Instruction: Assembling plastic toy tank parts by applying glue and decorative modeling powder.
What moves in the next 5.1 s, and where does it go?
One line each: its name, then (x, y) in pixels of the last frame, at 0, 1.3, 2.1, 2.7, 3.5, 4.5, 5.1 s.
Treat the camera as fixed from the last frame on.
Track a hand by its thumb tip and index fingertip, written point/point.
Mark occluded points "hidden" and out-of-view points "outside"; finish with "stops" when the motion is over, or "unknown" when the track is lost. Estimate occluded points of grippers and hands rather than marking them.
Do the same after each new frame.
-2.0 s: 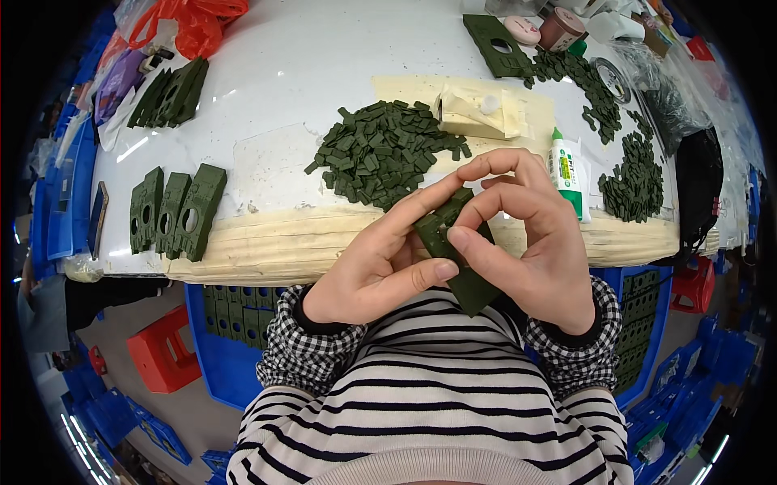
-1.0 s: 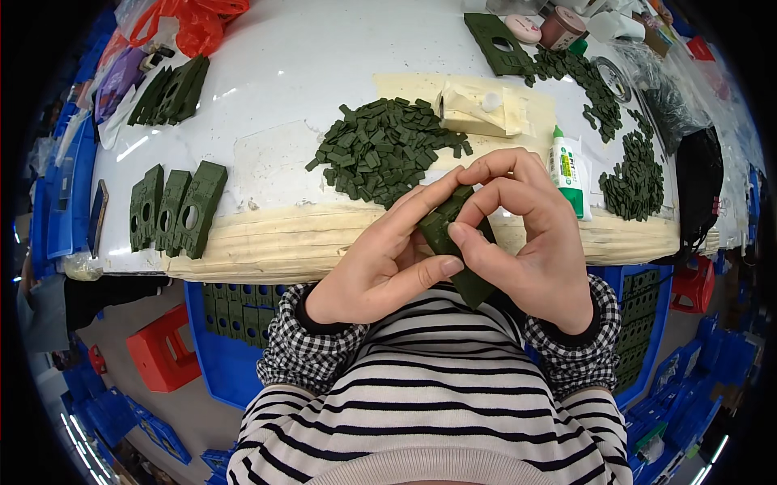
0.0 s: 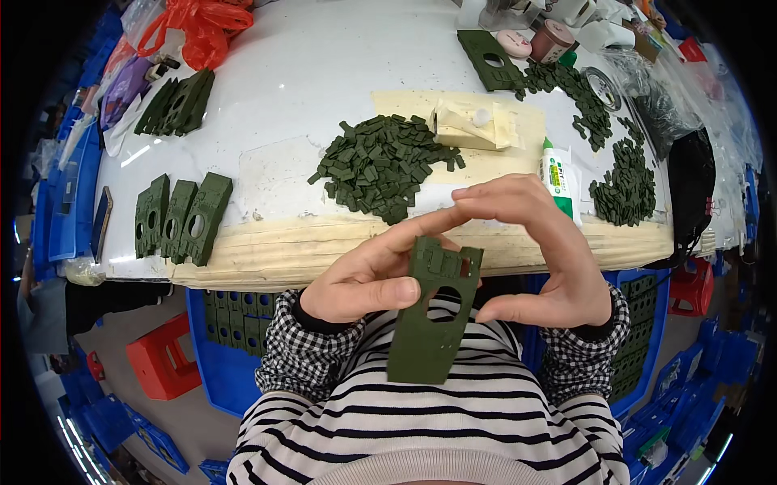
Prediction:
green toy tank hull: (435, 310) (383, 231) (385, 199) (383, 197) (381, 194) (382, 195) (372, 192)
small green plastic hatch piece: hidden hidden (493, 242) (442, 257) (427, 248) (427, 247) hidden
left hand: (418, 286)/(454, 210) (403, 276)/(388, 177) (381, 230)/(394, 161) (386, 230)/(392, 158) unknown
right hand: (478, 310)/(466, 204) (596, 191)/(603, 190) (497, 250)/(494, 230) (457, 265)/(461, 253) (442, 253)/(448, 250) (447, 257)/(456, 248) (441, 277)/(429, 253)

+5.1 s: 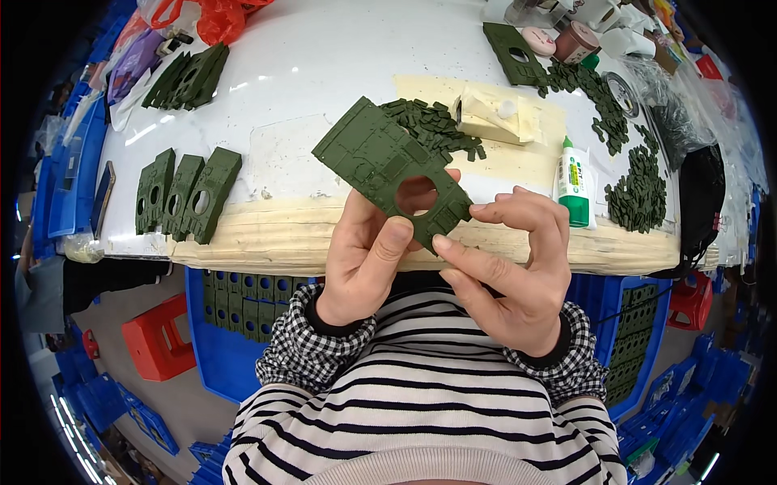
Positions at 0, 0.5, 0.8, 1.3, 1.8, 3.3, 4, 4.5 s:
green toy tank hull: (392, 176) (457, 258) (439, 226) (249, 200) (235, 205) (214, 221) (197, 236) (193, 268)
green toy tank hull: (211, 194) (211, 194) (211, 194) (211, 194) (211, 194) (200, 179) (187, 192) (179, 211)
green toy tank hull: (182, 196) (182, 196) (182, 196) (182, 196) (182, 196) (180, 174) (172, 175) (159, 194)
green toy tank hull: (159, 189) (159, 189) (159, 189) (159, 189) (159, 189) (159, 189) (156, 168) (141, 193)
left hand: (401, 216)/(401, 142) (422, 261)/(474, 255) (430, 299)/(385, 208) (254, 235)/(229, 222) (176, 199)/(162, 212) (207, 213)/(181, 215) (196, 223)/(172, 215) (182, 249)/(158, 240)
right hand: (457, 269)/(449, 243) (511, 221)/(495, 187) (496, 204)/(487, 186) (463, 241)/(452, 216) (499, 256)/(487, 242) (488, 273)/(481, 263) stops

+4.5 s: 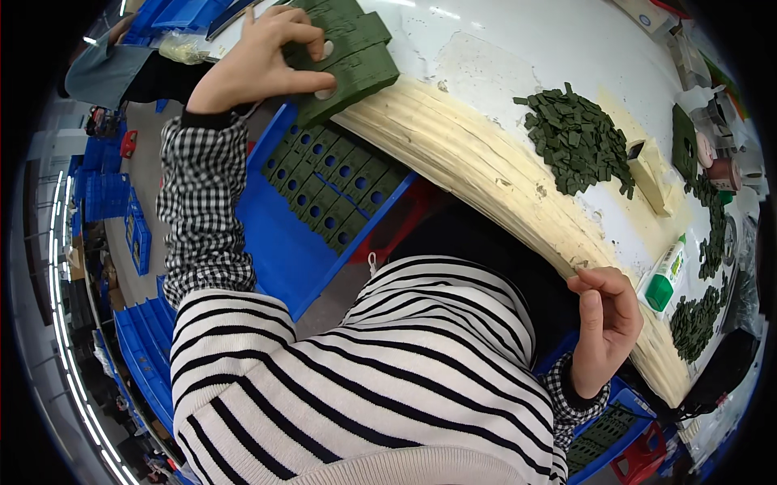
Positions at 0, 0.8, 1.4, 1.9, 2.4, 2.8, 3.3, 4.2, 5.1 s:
green toy tank hull: (348, 86) (309, 262) (314, 265) (314, 265) (314, 265) (314, 265) (314, 265) hidden hidden
green toy tank hull: (352, 40) (305, 244) (314, 246) (309, 248) (309, 248) (309, 248) (309, 248) hidden hidden
green toy tank hull: (338, 17) (294, 231) (301, 232) (296, 235) (296, 235) (296, 235) (296, 235) hidden hidden
green toy tank hull: (318, 5) (281, 222) (289, 222) (284, 225) (284, 225) (284, 225) (284, 225) hidden hidden
green toy tank hull: (302, 9) (302, 9) (302, 9) (302, 9) (241, 33) (261, 198) (277, 206) hidden hidden
white and green glue bottle: (667, 274) (667, 274) (667, 274) (667, 274) (667, 274) (667, 274) (667, 274) (664, 281) (691, 322)
green tank hull with open slots: hidden hidden hidden hidden hidden hidden outside outside (617, 245)
left hand: (319, 77)/(301, 54) (308, 267)/(295, 257) (310, 259)/(307, 256) (243, 79)/(232, 77) (248, 49)/(226, 43) (259, 212)/(249, 203) (259, 172)/(252, 164) outside (583, 265)/(628, 198)
right hand: (585, 290)/(585, 275) (587, 281)/(584, 265) (588, 277)/(586, 263) (580, 278)/(579, 266) (579, 285)/(582, 270) (584, 290)/(583, 272) (573, 289)/(573, 273) (671, 305)/(676, 273) (690, 339)/(692, 290)

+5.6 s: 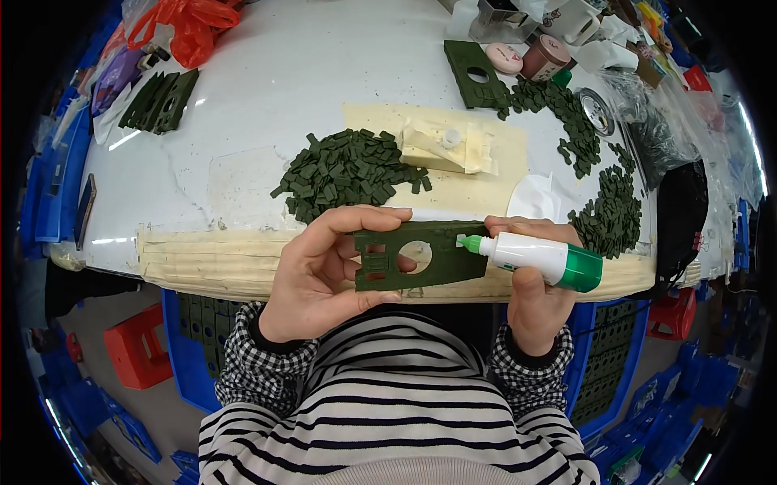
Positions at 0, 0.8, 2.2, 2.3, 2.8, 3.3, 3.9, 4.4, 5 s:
white and green glue bottle: (534, 257) (533, 261) (531, 266) (530, 266) (539, 256) (485, 273) (477, 274) stops
green tank hull with open slots: (420, 255) (421, 256) (419, 256) (419, 256) (394, 265) (394, 287) stops
right hand: (510, 279)/(519, 223) (511, 278)/(514, 227) (511, 287)/(512, 232) (510, 286)/(513, 233) (561, 270)/(518, 231) (458, 315)/(464, 231) (442, 310)/(457, 229) (449, 318)/(453, 235) (444, 313)/(451, 235)

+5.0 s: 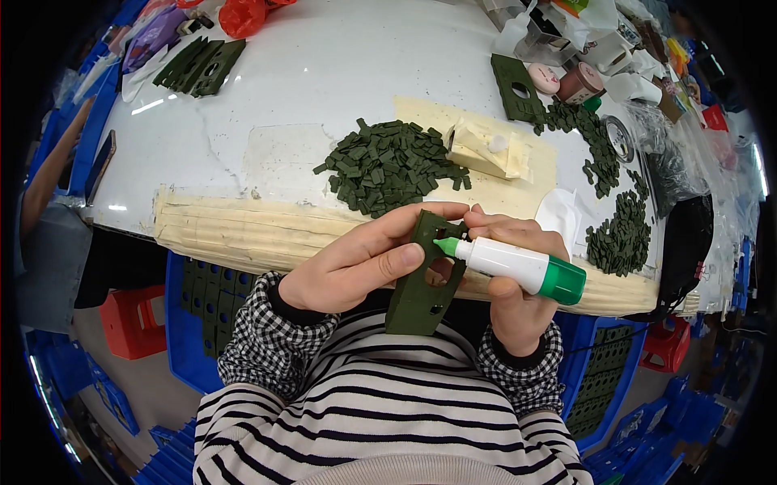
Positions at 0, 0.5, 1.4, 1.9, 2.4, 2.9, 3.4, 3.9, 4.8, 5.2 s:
white and green glue bottle: (515, 266) (542, 262) (549, 257) (553, 255) (545, 254) (541, 255) (542, 256) (538, 259) (577, 260) (584, 258)
green tank hull with open slots: (426, 273) (428, 269) (428, 270) (425, 268) (424, 266) (423, 266) (422, 266) (344, 215) (237, 146) (266, 126)
left hand: (424, 248)/(455, 207) (419, 239)/(453, 206) (426, 244)/(455, 201) (414, 235)/(452, 200) (411, 230)/(446, 197) unknown
right hand: (486, 298)/(496, 228) (544, 294)/(528, 227) unknown

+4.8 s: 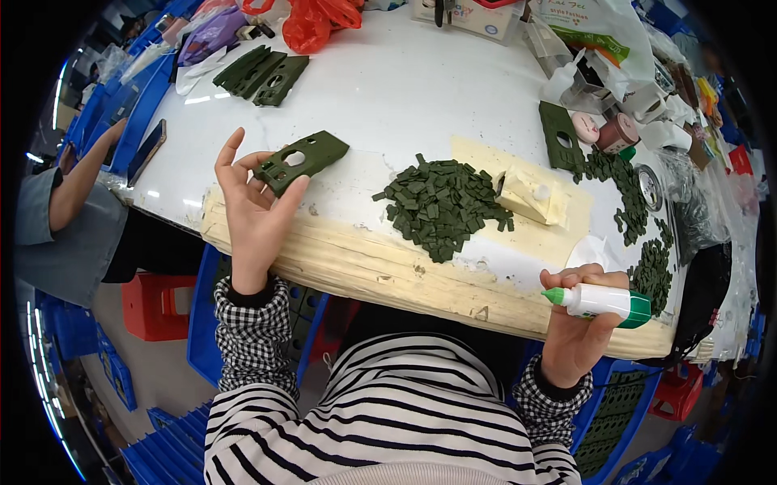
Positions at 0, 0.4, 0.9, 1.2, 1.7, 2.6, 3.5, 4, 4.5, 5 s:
white and green glue bottle: (601, 303) (607, 302) (612, 290) (613, 290) (609, 294) (576, 297) (563, 292) (564, 292) (564, 293) hidden
green tank hull with open slots: (301, 161) (330, 147) stops
green tank hull with open slots: (280, 80) (280, 80) (280, 80) (280, 80) (289, 73) (479, 279) stops
left hand: (304, 180)/(248, 130) (322, 184)/(286, 127) outside outside (291, 86)/(274, 75) (457, 307)/(476, 248) (454, 309)/(469, 252) unknown
right hand: (622, 325)/(588, 276) (623, 322)/(598, 277) (635, 305)/(606, 272) (634, 305)/(607, 273) (628, 307)/(601, 275) (572, 310)/(570, 272) (551, 304)/(566, 264) stops

